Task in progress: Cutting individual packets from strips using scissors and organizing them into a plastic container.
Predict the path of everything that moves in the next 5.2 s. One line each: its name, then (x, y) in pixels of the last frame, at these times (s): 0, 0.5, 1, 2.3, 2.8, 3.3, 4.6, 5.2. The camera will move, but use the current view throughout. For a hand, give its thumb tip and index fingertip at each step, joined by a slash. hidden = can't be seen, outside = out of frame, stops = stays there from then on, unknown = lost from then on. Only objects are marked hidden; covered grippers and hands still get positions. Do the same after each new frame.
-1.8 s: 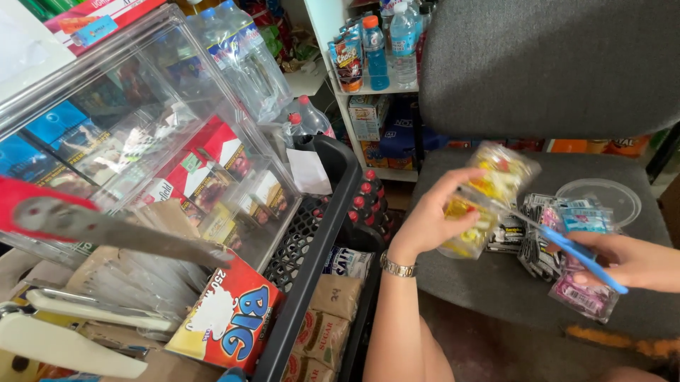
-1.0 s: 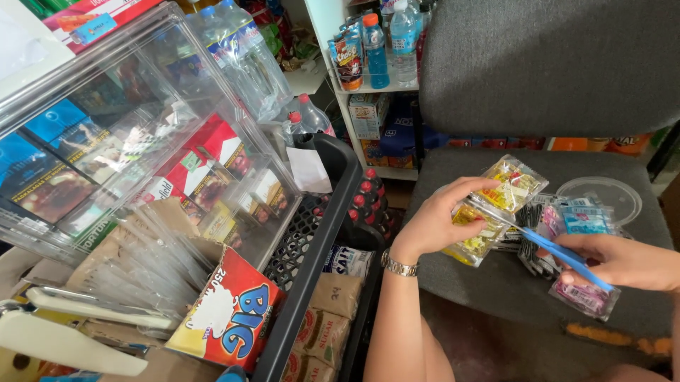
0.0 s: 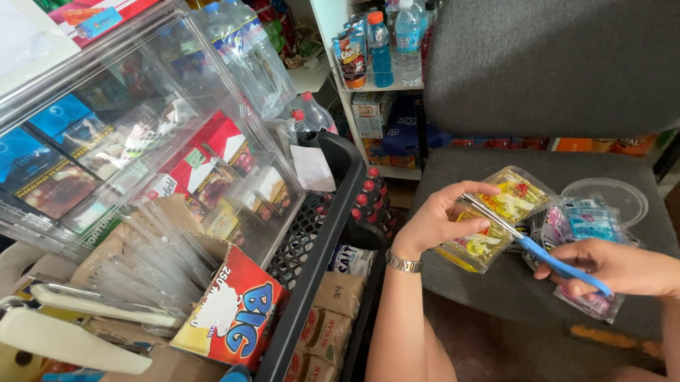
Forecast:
blue-handled scissors: (528, 243) (520, 248) (565, 176) (625, 164) (641, 169) (616, 179) (532, 236) (534, 236)
strip of yellow packets: (493, 218) (526, 262) (507, 193) (500, 204) (544, 202) (510, 195) (491, 206) (492, 205)
left hand: (486, 224)/(496, 194) (516, 262)/(539, 229) (509, 205)/(505, 167) (488, 185)/(483, 182) (536, 227)/(523, 173) (497, 205)/(504, 170) (486, 220)/(494, 175) (484, 218)/(493, 174)
right hand: (555, 288)/(536, 280) (559, 291)/(550, 294) (546, 226)/(525, 207) (587, 203)/(611, 194) (564, 200)/(579, 198) (590, 214)/(586, 208) (545, 271)/(551, 270) (549, 272)/(550, 273)

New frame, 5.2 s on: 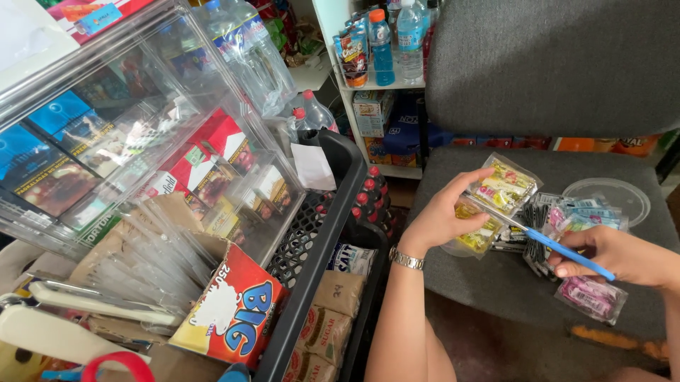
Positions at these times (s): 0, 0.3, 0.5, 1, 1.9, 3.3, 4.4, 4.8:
blue-handled scissors: (535, 236) (536, 239) (530, 242) (522, 241) (580, 187) (600, 178) (633, 159) (625, 162)
strip of yellow packets: (494, 204) (497, 208) (504, 210) (511, 232) (503, 207) hidden (547, 211) (536, 210)
left hand: (486, 216)/(495, 173) (491, 222)/(500, 176) (495, 227)/(503, 179) (510, 238)/(528, 209) (506, 210)/(507, 175) (488, 222)/(489, 233) (528, 233)/(539, 195) (529, 226)/(539, 192)
right hand: (551, 271)/(551, 272) (551, 277)/(547, 273) (546, 281)/(536, 277) (532, 278)/(516, 272) (558, 221)/(539, 203) (603, 215)/(610, 209) (563, 200)/(590, 207) (559, 197)/(574, 204)

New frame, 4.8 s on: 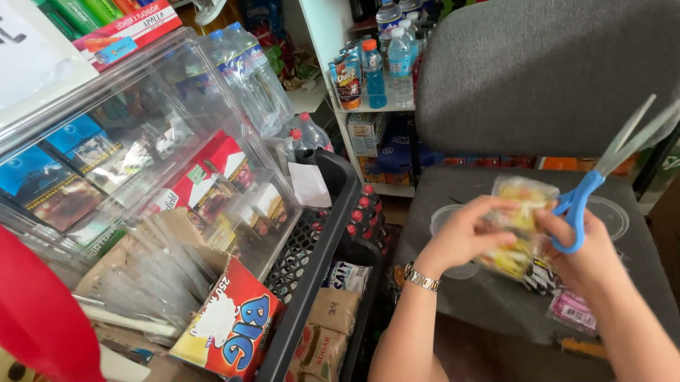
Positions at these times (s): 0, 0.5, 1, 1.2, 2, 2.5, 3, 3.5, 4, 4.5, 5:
blue-handled scissors: (595, 179) (546, 234) (517, 247) (513, 248) (514, 246) (509, 249) (515, 253) (533, 206) (564, 177) (509, 178) (489, 188)
strip of yellow packets: (517, 225) (466, 201) (481, 215) (481, 212) (478, 212) (472, 227) (502, 247) (442, 199) (425, 194) (441, 200) (475, 209)
left hand: (511, 240)/(519, 208) (459, 213)/(458, 178) (471, 229)/(481, 192) (471, 227)/(479, 190) (468, 226)/(477, 190) (469, 230)/(474, 203) (497, 247)/(506, 225) (441, 199)/(434, 178) (418, 186)/(409, 174) (436, 193)/(431, 180) (472, 198)/(468, 180)
right hand: (538, 212)/(552, 219) (543, 271)/(529, 250) (525, 282)/(517, 276) (523, 283)/(519, 282) (528, 283)/(524, 280) (526, 288)/(524, 289) (524, 284)/(514, 284) (520, 246)/(523, 253) (565, 218)/(562, 214) (530, 201)/(531, 194) (481, 187)/(472, 164)

